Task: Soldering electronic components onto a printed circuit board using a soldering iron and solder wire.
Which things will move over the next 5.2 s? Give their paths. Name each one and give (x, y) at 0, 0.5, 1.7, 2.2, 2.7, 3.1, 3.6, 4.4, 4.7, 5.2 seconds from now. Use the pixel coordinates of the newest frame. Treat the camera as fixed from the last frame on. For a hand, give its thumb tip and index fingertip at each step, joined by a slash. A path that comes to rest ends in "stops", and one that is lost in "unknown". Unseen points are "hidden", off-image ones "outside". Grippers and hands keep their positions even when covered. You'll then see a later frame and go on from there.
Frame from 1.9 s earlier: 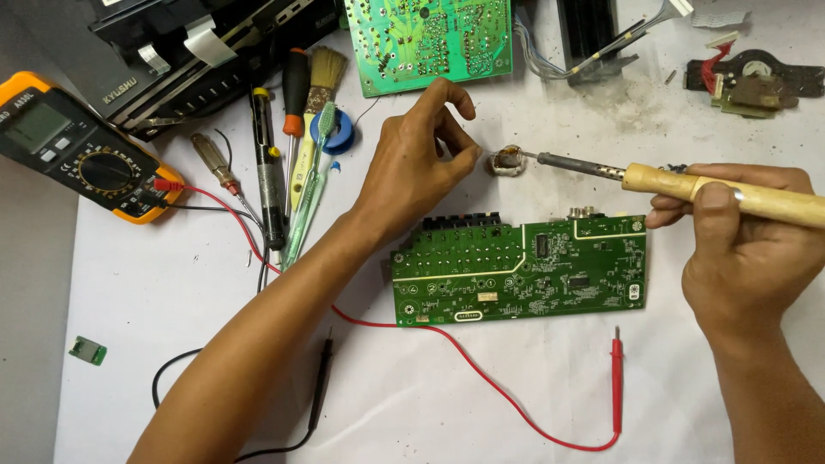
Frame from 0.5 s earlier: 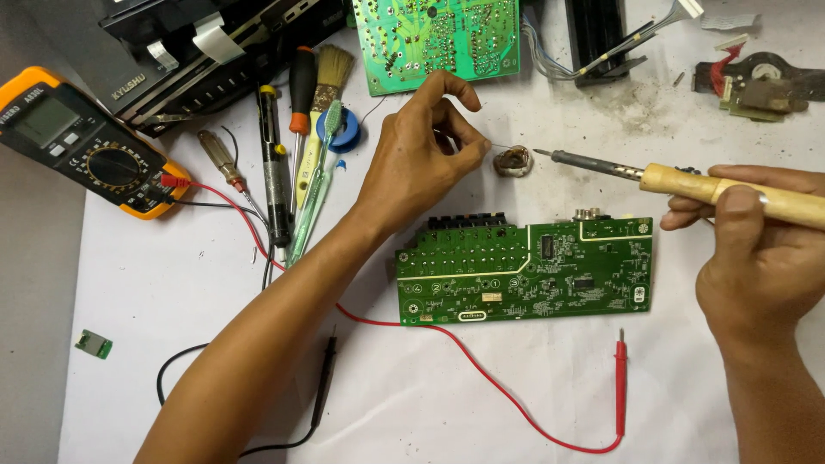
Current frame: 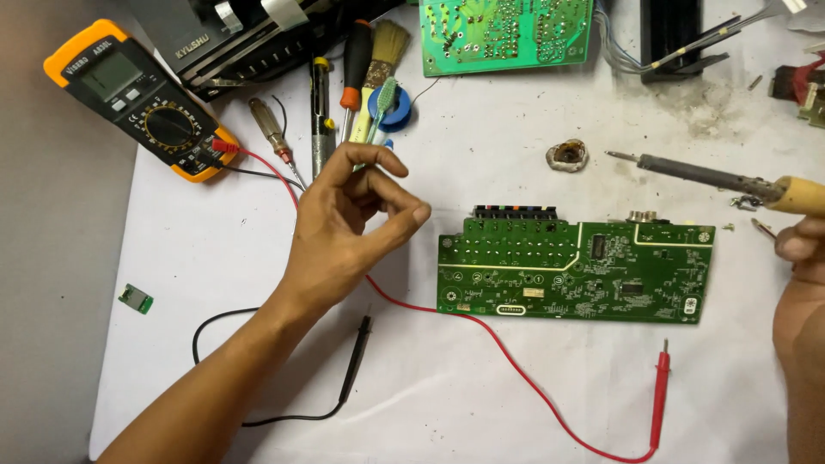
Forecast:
wooden-handled soldering iron: (802, 197) (682, 324) (581, 362) (579, 361) (583, 355) (612, 342) (612, 309) stops
short piece of solder wire: (442, 210) (427, 245) stops
left hand: (427, 208)/(401, 176) (411, 245)/(398, 217) (411, 249)/(403, 220) (412, 248)/(403, 220) (411, 249)/(402, 220) stops
right hand: outside (717, 329)/(696, 337) (609, 410)/(601, 361) (606, 403)/(604, 360) (607, 393)/(608, 352) (652, 353)/(612, 348) (662, 313)/(651, 303) (659, 309)/(652, 300) (660, 308)/(651, 301) (654, 310)/(647, 305)

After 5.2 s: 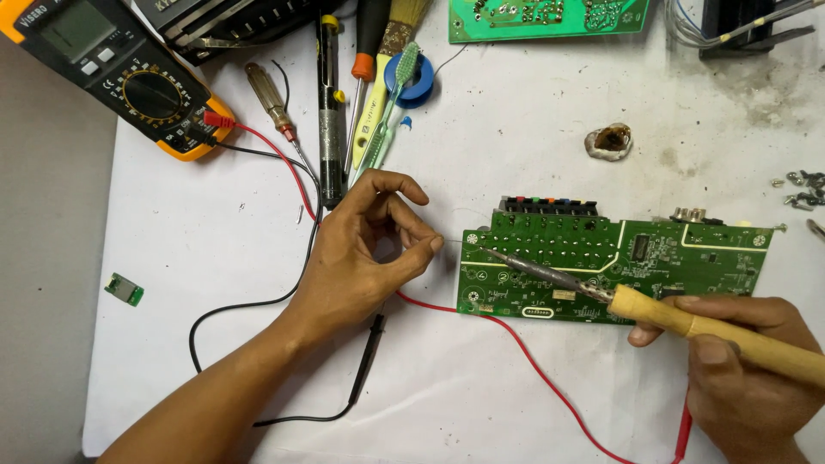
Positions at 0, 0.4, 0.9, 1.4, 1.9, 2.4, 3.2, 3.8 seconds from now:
wooden-handled soldering iron: (646, 309) (664, 310) (672, 312) (658, 315) stops
short piece of solder wire: (458, 241) (458, 239) (471, 237) stops
left hand: (434, 241)/(424, 204) (436, 239)/(422, 203) (452, 239)/(433, 207) stops
right hand: (699, 315)/(688, 308) (728, 325)/(711, 303) (742, 320)/(718, 313) (728, 325)/(710, 313) (718, 339)/(711, 314) (717, 338)/(708, 311) (727, 333)/(705, 318) (718, 333)/(707, 310)

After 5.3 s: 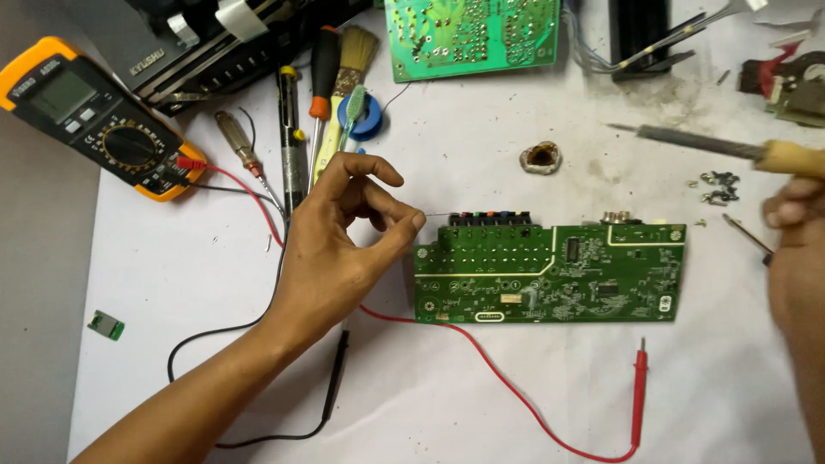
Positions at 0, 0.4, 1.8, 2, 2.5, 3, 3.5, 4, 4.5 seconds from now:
wooden-handled soldering iron: (797, 160) (696, 187) outside (786, 163) (729, 214) (725, 218) (722, 222) stops
short piece of solder wire: (438, 214) (517, 162) (518, 144) (524, 151) (536, 146) stops
left hand: (419, 218)/(396, 188) (495, 163)/(485, 128) (496, 142)/(482, 109) (506, 150)/(493, 118) (516, 147)/(507, 115) (514, 153)/(514, 119) (518, 156)/(518, 119) stops
right hand: outside/(810, 161) (737, 177)/(746, 181) outside outside/(811, 165) (779, 210)/(779, 212) (772, 216)/(772, 218) (770, 221)/(775, 222) (763, 220)/(768, 218) (759, 221)/(771, 224)

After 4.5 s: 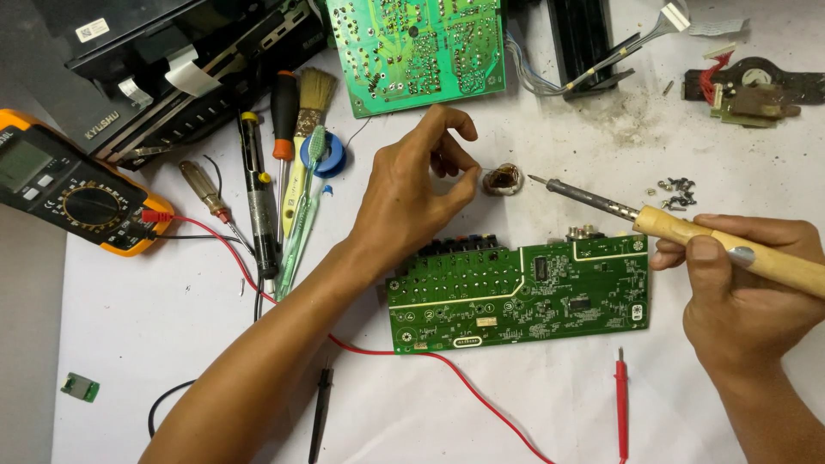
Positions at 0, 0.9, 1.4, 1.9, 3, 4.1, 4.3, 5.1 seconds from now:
wooden-handled soldering iron: (669, 228) (669, 231) (686, 261) (596, 325) (558, 354) stops
short piece of solder wire: (490, 171) (503, 176) (450, 257) (393, 284) stops
left hand: (471, 176)/(467, 146) (485, 166)/(506, 147) (434, 257)/(427, 224) (382, 291)/(336, 262) (381, 288)/(343, 259) stops
right hand: (705, 225)/(717, 225) (704, 230)/(718, 227) (742, 287)/(708, 292) (630, 333)/(634, 311) (589, 398)/(578, 350) (580, 394)/(566, 350) stops

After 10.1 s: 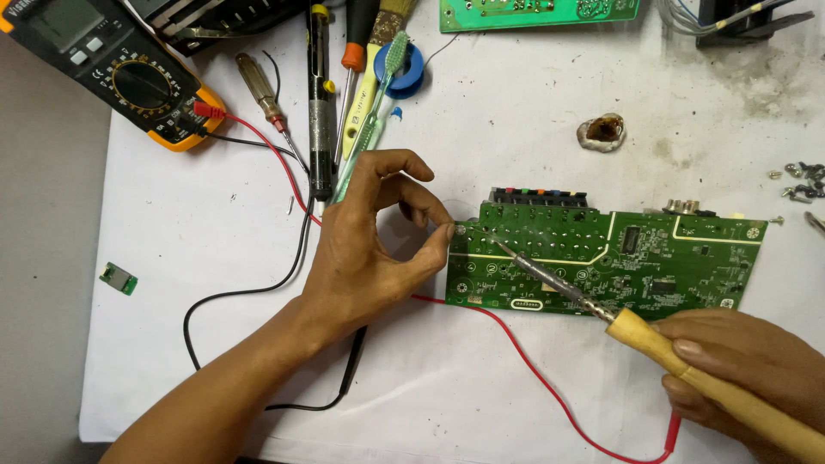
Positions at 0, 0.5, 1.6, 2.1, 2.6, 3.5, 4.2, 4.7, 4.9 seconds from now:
wooden-handled soldering iron: (643, 338) (647, 337) (631, 336) (629, 335) (630, 335) (722, 295) outside (793, 208) (786, 211)
short piece of solder wire: (464, 228) (461, 230) (462, 232) (452, 223) (452, 223) (453, 217) (609, 120) stops
left hand: (446, 235)/(423, 182) (441, 236)/(423, 182) (442, 236)/(424, 183) (434, 229)/(412, 174) (435, 229)/(414, 174) (434, 220)/(408, 168) (581, 124)/(588, 60) stops
right hand: (676, 394)/(676, 338) (681, 385)/(682, 334) (661, 387)/(662, 339) (653, 385)/(657, 337) (657, 387)/(659, 338) (761, 286)/(746, 315) outside outside outside

